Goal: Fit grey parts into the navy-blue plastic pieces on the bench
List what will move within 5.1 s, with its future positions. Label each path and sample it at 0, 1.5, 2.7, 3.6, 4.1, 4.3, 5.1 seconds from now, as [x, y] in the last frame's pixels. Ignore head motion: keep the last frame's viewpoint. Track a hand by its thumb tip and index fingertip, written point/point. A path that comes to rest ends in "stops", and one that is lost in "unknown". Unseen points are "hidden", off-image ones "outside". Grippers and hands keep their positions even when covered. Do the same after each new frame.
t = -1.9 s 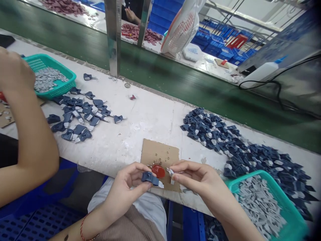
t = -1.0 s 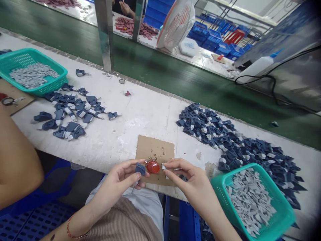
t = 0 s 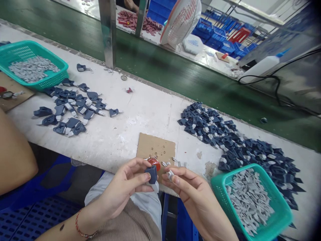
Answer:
navy-blue plastic piece with grey tip: [151, 175] [158, 194] [152, 170] [120, 129] hidden hidden hidden
navy-blue plastic piece with grey tip: [264, 120] [264, 120] [264, 120] [264, 120] [264, 120] [264, 120] outside
left hand: [152, 173]/[151, 168] [158, 182]/[160, 182] [154, 169]/[161, 166] [130, 128]/[130, 121] [183, 111]/[185, 111] [194, 97]/[196, 97] [212, 90]/[211, 87]
right hand: [171, 173]/[169, 170] [169, 195]/[161, 199] [216, 186]/[210, 180] [235, 188]/[227, 191] [243, 194]/[230, 186] [238, 191]/[226, 187] [238, 187]/[225, 185]

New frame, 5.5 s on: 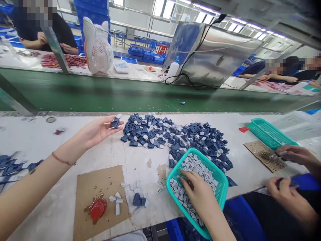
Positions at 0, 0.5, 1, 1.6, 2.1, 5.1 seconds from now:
navy-blue plastic piece with grey tip: [116, 122] [68, 196] [35, 239] outside [58, 232] [48, 207]
small grey plastic part: hidden hidden hidden [93, 208] [80, 220] [44, 220]
left hand: [115, 119]/[119, 117] [83, 184]/[84, 172] [58, 220]/[65, 206] [58, 233]/[62, 222] [70, 230]/[73, 219] [37, 214]/[56, 185]
right hand: [183, 176]/[176, 172] [182, 175]/[176, 175] [175, 177]/[176, 176] [95, 207]/[94, 212] [76, 222]/[81, 218] unknown

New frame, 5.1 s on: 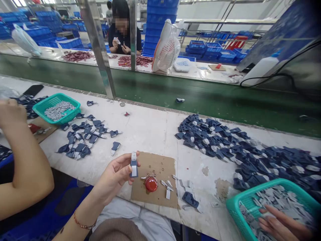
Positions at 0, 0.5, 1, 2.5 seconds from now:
navy-blue plastic piece with grey tip: [134, 164] [122, 157] hidden [122, 152]
white glue bottle with blue nozzle: hidden hidden [274, 169] [101, 102]
small grey plastic part: hidden outside outside [279, 233]
left hand: [134, 164]/[138, 152] [130, 158]/[126, 146] [130, 155]/[131, 149] [109, 108]/[96, 99]

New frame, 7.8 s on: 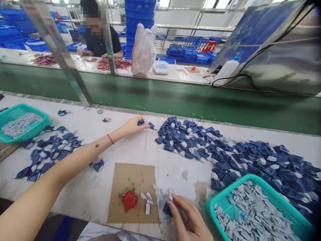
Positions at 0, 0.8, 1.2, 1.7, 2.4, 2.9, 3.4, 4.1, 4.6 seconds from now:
navy-blue plastic piece with grey tip: [141, 123] [80, 190] [87, 198] [102, 211] [99, 213] [91, 220] [96, 217] [95, 207] [80, 184]
small grey plastic part: [171, 195] [126, 201] [129, 199] [128, 209] [125, 212] [121, 218] [120, 215] [109, 209] hidden
left hand: [150, 127]/[146, 125] [94, 184]/[98, 179] [102, 197]/[105, 187] [125, 210]/[123, 201] [122, 212]/[119, 204] [122, 217]/[117, 206] [123, 224]/[123, 205] [109, 203]/[117, 179] [90, 185]/[92, 169]
right hand: [169, 204]/[169, 200] [127, 201]/[125, 203] [128, 201]/[131, 199] [128, 213]/[130, 209] [125, 214]/[124, 211] [124, 209]/[122, 196] [122, 210]/[124, 197] [162, 216]/[159, 205] [229, 200]/[225, 197]

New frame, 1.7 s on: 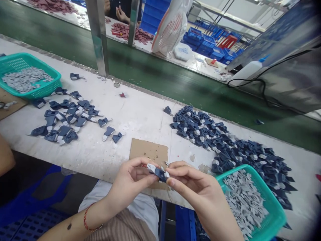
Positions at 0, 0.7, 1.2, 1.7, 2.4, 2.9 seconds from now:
navy-blue plastic piece with grey tip: [157, 172] [155, 174] [155, 177] [155, 175] [147, 168] [109, 150]
small grey plastic part: [167, 175] [162, 177] [162, 181] [158, 179] [144, 174] hidden
left hand: [161, 176]/[156, 169] [158, 177]/[157, 171] [161, 181]/[159, 171] [164, 186]/[160, 172] [145, 168]/[148, 151] [114, 153]/[113, 140]
right hand: [167, 178]/[167, 176] [162, 179]/[160, 176] [165, 174]/[160, 164] [160, 175]/[158, 166] [188, 184]/[181, 177] [230, 182]/[224, 180]

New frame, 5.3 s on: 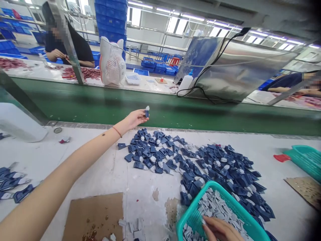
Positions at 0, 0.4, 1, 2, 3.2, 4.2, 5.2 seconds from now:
navy-blue plastic piece with grey tip: [147, 112] [65, 192] outside outside outside outside hidden
small grey plastic part: hidden [149, 238] outside outside hidden hidden hidden
left hand: [146, 114]/[149, 112] [105, 160]/[113, 148] outside outside outside outside/[87, 224] [109, 153]/[112, 142]

